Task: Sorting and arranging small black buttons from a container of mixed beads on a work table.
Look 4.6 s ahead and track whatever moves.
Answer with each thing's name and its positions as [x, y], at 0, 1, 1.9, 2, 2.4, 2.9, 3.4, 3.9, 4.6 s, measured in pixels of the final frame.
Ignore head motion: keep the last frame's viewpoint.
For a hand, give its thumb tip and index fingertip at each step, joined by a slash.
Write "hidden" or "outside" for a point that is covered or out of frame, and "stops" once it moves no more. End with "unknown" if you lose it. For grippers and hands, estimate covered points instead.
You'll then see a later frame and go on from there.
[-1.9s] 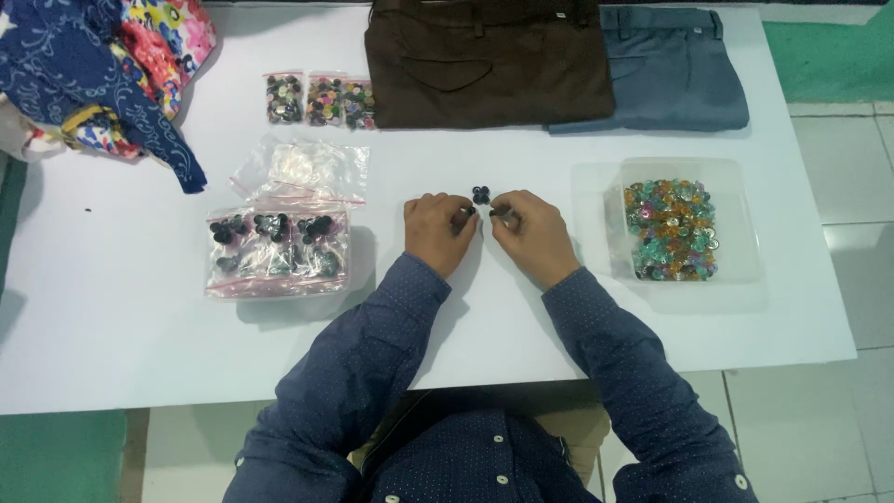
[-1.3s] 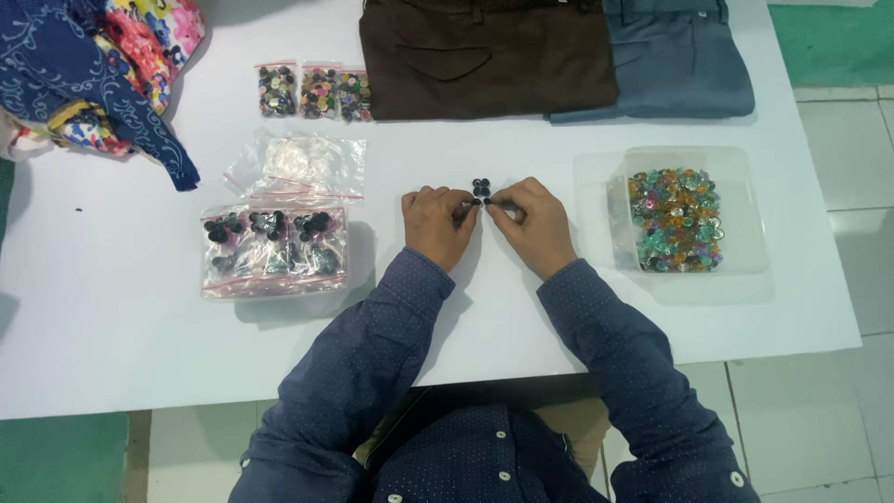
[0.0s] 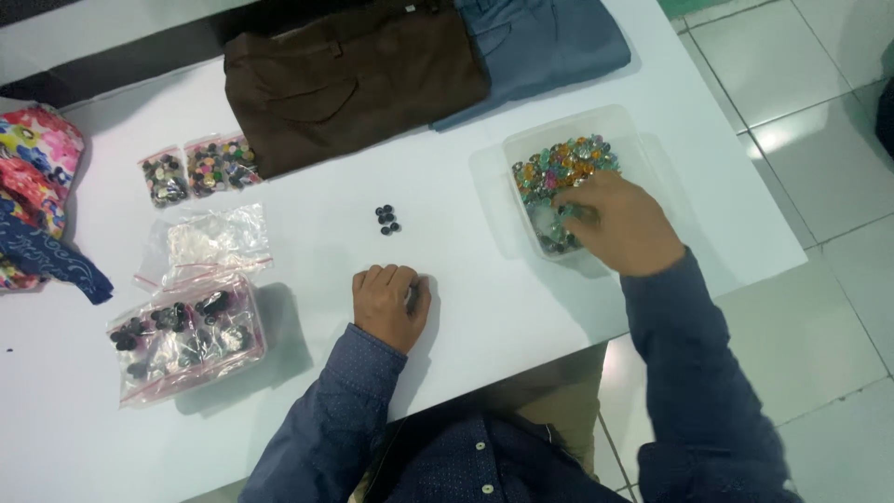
left hand: [418, 282]/[415, 289] [510, 225]/[519, 216] [556, 197]/[549, 211] [553, 175]/[557, 174] [525, 180]/[535, 173] [525, 187]/[537, 178] [526, 187]/[536, 183] [534, 187]/[539, 181] [535, 188]/[540, 181]
right hand: [569, 222]/[561, 203] [586, 202]/[572, 195] [604, 206]/[588, 182] [589, 196]/[585, 187] [568, 211]/[562, 204] [568, 211]/[554, 203] [577, 201]/[572, 202] [555, 231]/[564, 245] [571, 210]/[569, 216]

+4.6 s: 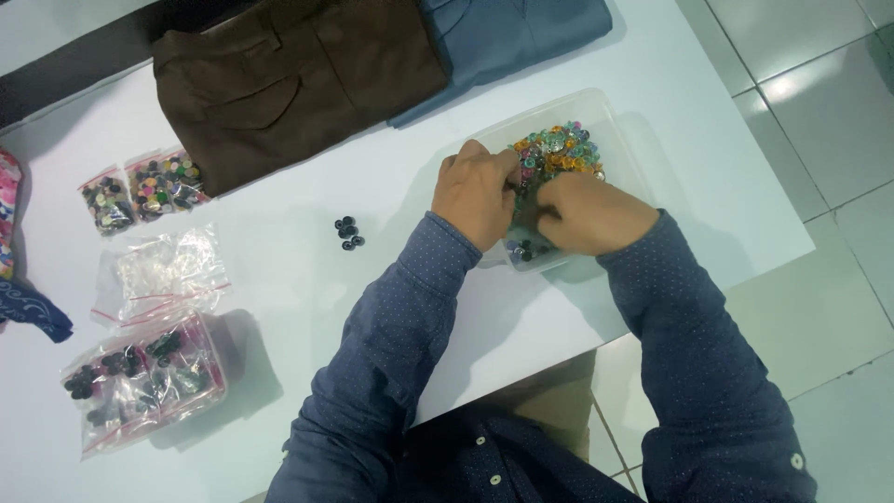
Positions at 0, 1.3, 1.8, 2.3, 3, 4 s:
small black button: hidden [494, 198] [351, 266] [342, 266] stops
small black button: hidden [512, 194] [370, 261] [351, 261] stops
left hand: [505, 193]/[511, 186] [493, 202]/[491, 195] [354, 275]/[348, 268] [346, 274]/[341, 264] [336, 274]/[332, 256] [307, 277]/[253, 260]
right hand: [545, 219]/[544, 223] [499, 207]/[514, 191] [362, 275]/[366, 268] [349, 272]/[348, 269] [364, 266]/[344, 260] [343, 272]/[334, 250]

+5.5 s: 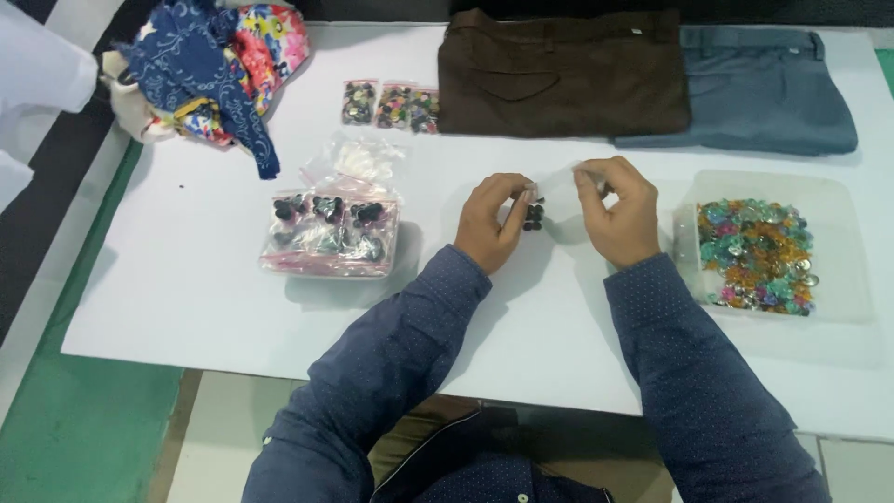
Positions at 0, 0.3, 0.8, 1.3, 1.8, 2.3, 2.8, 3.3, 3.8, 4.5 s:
small clear zip bag: [555, 182] [532, 190] [535, 170] [527, 197] [522, 185] [533, 210] [511, 199] [503, 194] [513, 194] [502, 194]
pair of small black buttons: [538, 200] [538, 200] [538, 200] [538, 200] [538, 200] [538, 200] [538, 200] [533, 197] [549, 176] hidden
left hand: [527, 193]/[534, 190] [524, 186]/[525, 186] [525, 197]/[520, 201] [529, 204]/[523, 211] [515, 217]/[508, 223] [539, 228]/[550, 179] [530, 209]/[520, 168] [517, 202]/[504, 170] [529, 204]/[516, 168] [522, 200]/[505, 169]
right hand: [582, 169]/[576, 172] [580, 172]/[603, 141] [518, 220]/[533, 181] [544, 204]/[538, 180] [543, 203]/[538, 189] [549, 198]/[545, 197] [564, 189]/[552, 179] [547, 201]/[527, 191] [542, 178]/[539, 168] [550, 216]/[525, 202]

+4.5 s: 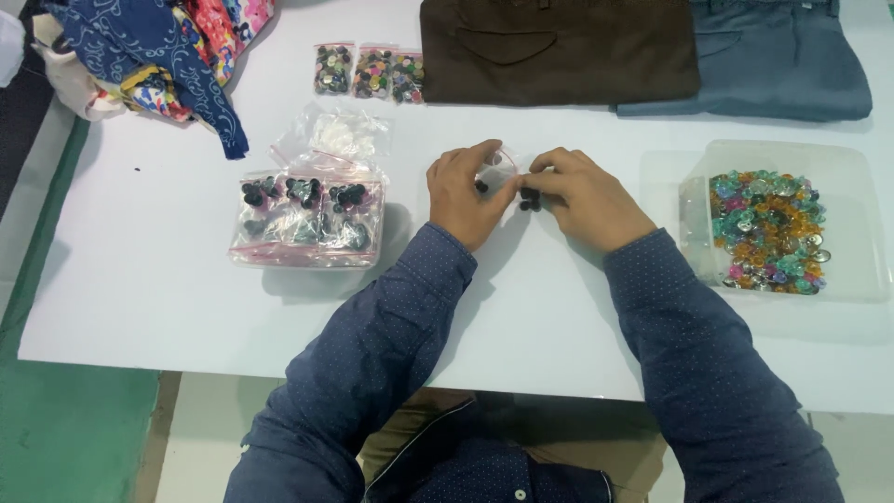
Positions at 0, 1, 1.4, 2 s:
left hand: [517, 180]/[497, 145] [533, 186]/[512, 146] [515, 174]/[493, 139] [520, 186]/[505, 152]
right hand: [548, 198]/[520, 182] [549, 162]/[540, 147] [546, 204]/[517, 193] [549, 188]/[541, 186]

